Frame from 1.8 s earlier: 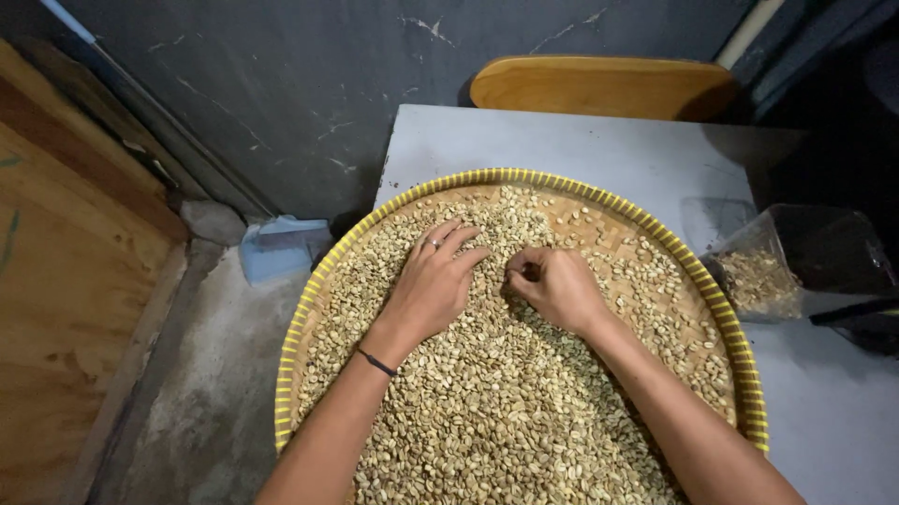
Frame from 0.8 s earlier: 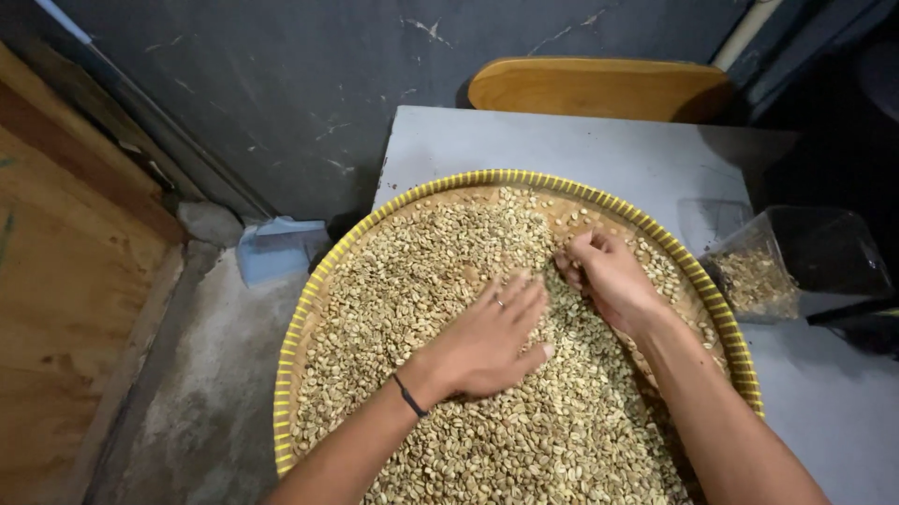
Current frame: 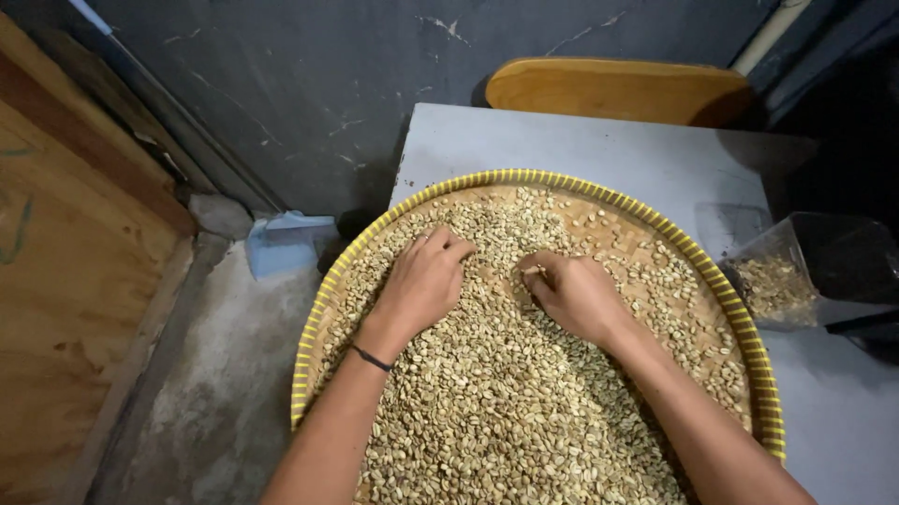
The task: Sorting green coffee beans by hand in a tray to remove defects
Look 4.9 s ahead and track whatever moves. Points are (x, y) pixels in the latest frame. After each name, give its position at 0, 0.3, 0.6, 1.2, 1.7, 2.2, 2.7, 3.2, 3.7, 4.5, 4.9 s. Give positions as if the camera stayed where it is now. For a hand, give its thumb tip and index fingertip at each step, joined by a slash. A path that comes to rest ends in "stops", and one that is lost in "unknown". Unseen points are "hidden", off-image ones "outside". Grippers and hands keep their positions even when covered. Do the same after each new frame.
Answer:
left hand: (454, 270)/(469, 258) (472, 278)/(477, 276) (465, 273)/(474, 270) (474, 269)/(475, 265) (485, 273)/(487, 276) (475, 283)/(482, 281) (484, 287)/(483, 288) (460, 260)/(472, 262) (459, 245)/(470, 251) (473, 277)/(471, 287) (479, 254)/(487, 266)
right hand: (527, 292)/(515, 280) (526, 264)/(517, 252) (523, 256)/(518, 249) (525, 273)/(531, 276) (540, 258)/(524, 260) (503, 287)/(493, 284) (523, 301)/(516, 299) (504, 286)/(497, 282) (520, 296)/(524, 286) (561, 273)/(550, 285) (529, 304)/(528, 301)

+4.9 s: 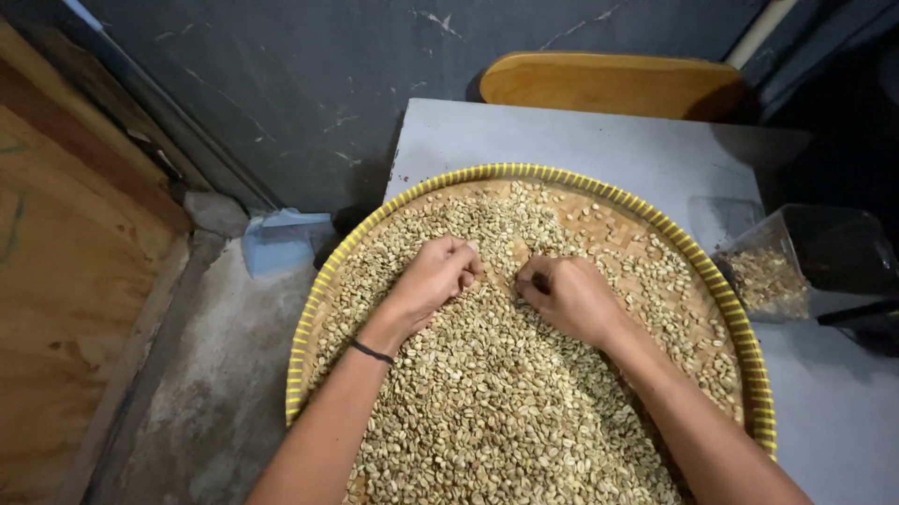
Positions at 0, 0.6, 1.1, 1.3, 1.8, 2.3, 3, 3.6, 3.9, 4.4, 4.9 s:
left hand: (471, 250)/(479, 262) (481, 286)/(479, 288) (481, 265)/(483, 270) (476, 247)/(478, 249) (479, 275)/(487, 273) (487, 271)/(484, 279) (485, 255)/(488, 265) (489, 273)/(495, 271) (493, 272)/(490, 277) (488, 245)/(498, 256) (517, 296)/(531, 281)
right hand: (521, 299)/(520, 296) (552, 269)/(531, 277) (524, 294)/(517, 286) (524, 289)/(513, 281) (533, 271)/(535, 270) (563, 250)/(565, 247) (526, 295)/(524, 290) (567, 256)/(569, 254) (573, 251)/(552, 251) (546, 264)/(535, 255) (587, 251)/(585, 262)

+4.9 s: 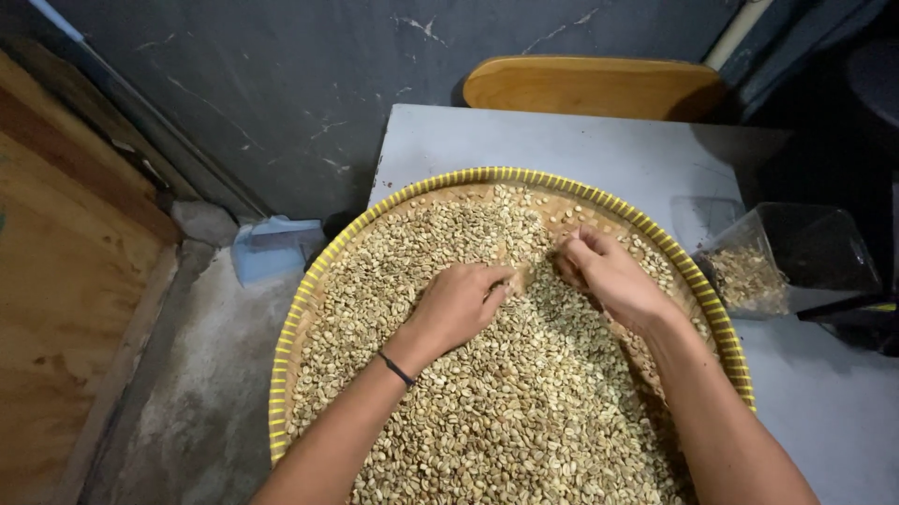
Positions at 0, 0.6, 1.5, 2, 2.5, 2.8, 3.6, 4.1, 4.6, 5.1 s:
left hand: (501, 300)/(514, 285) (467, 288)/(482, 284) (510, 309)/(513, 310) (451, 238)/(457, 250) (480, 298)/(489, 290) (481, 297)/(495, 295) (485, 274)/(492, 284) (468, 284)/(476, 284) (468, 307)/(474, 304) (454, 257)/(460, 267)
right hand: (568, 254)/(566, 265) (519, 271)/(510, 266) (574, 241)/(569, 240) (521, 299)/(513, 307) (557, 310)/(551, 304) (540, 306)/(518, 298) (529, 302)/(519, 300) (516, 309)/(512, 311) (531, 280)/(525, 279) (500, 291)/(486, 287)

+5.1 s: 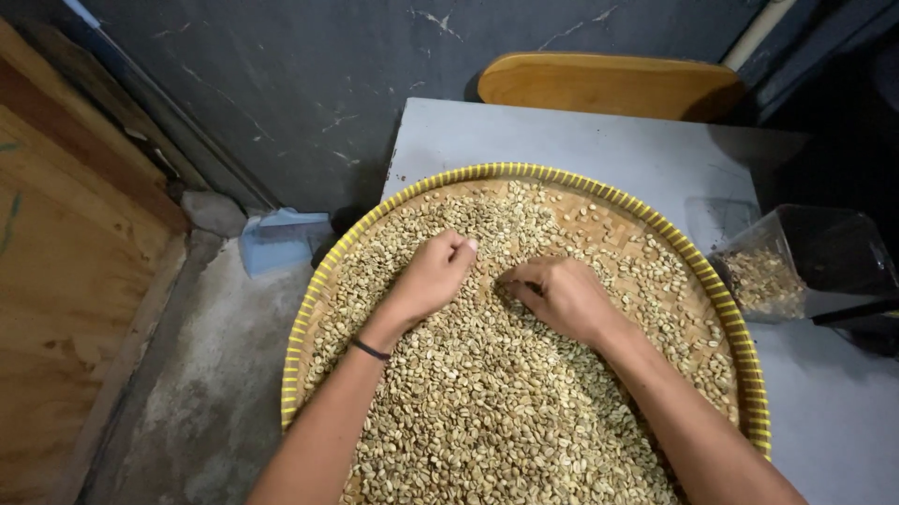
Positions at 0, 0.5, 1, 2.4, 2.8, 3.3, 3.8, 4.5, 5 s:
left hand: (468, 251)/(473, 260) (479, 284)/(485, 285) (484, 303)/(483, 306) (479, 287)/(477, 285) (477, 308)/(479, 300) (493, 327)/(479, 300) (479, 306)/(481, 299) (476, 295)/(482, 297) (473, 293)/(472, 296)
right hand: (513, 286)/(499, 282) (538, 263)/(527, 272) (532, 286)/(521, 295) (522, 299)/(532, 290) (521, 305)/(526, 300) (522, 324)/(530, 314) (530, 307)/(520, 300) (546, 281)/(538, 288) (556, 288)/(541, 284)

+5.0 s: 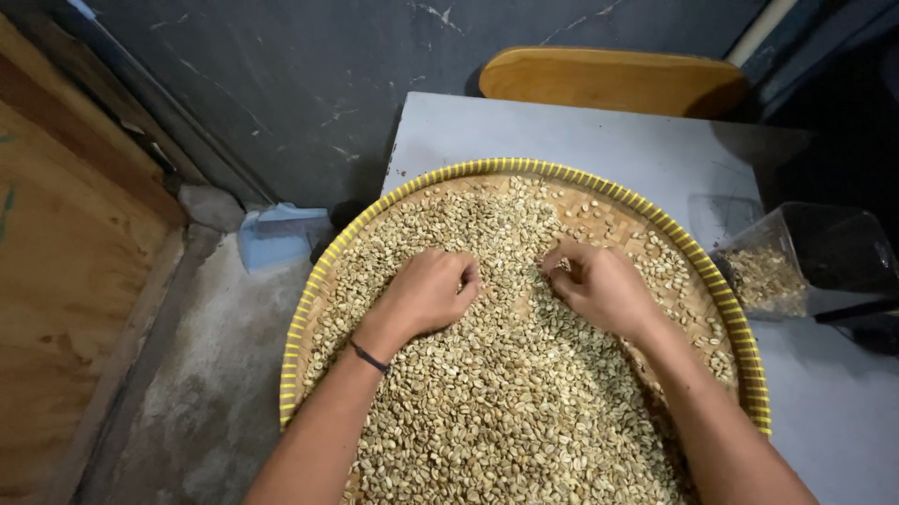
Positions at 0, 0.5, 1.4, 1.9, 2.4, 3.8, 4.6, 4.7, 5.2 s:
left hand: (473, 290)/(473, 293) (486, 294)/(498, 280) (499, 301)/(500, 303) (481, 249)/(487, 270) (494, 260)/(492, 278) (490, 297)/(497, 297) (482, 298)/(492, 294) (487, 304)/(490, 298) (498, 305)/(492, 303)
right hand: (558, 285)/(543, 280) (549, 300)/(540, 292) (544, 314)/(550, 309) (562, 249)/(563, 252) (528, 282)/(518, 272) (532, 281)/(520, 284) (527, 292)/(530, 295) (528, 295)/(529, 292) (528, 301)/(532, 292)

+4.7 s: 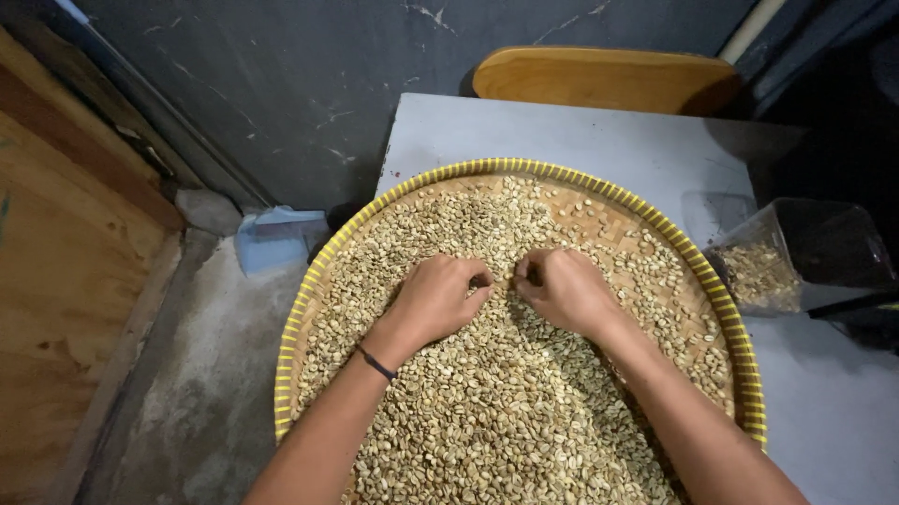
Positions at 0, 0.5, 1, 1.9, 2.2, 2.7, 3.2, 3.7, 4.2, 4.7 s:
handful of defective coffee beans: hidden hidden hidden (564, 264) (515, 292) (539, 275) hidden hidden hidden hidden
left hand: (479, 304)/(483, 298) (491, 305)/(485, 303) (463, 289)/(471, 286) (479, 256)/(489, 263) (483, 262)/(525, 281) (457, 250)/(508, 261) (599, 328)/(583, 259) (453, 345)/(467, 297) (475, 425)/(460, 359) (512, 368)/(520, 318)
right hand: (521, 294)/(523, 291) (522, 301)/(525, 292) (527, 303)/(533, 300) (566, 241)/(563, 241) (537, 267)/(522, 265) (560, 244)/(526, 240) (502, 279)/(488, 294) (469, 362)/(506, 379) (566, 184)/(583, 215) (556, 269)/(554, 251)

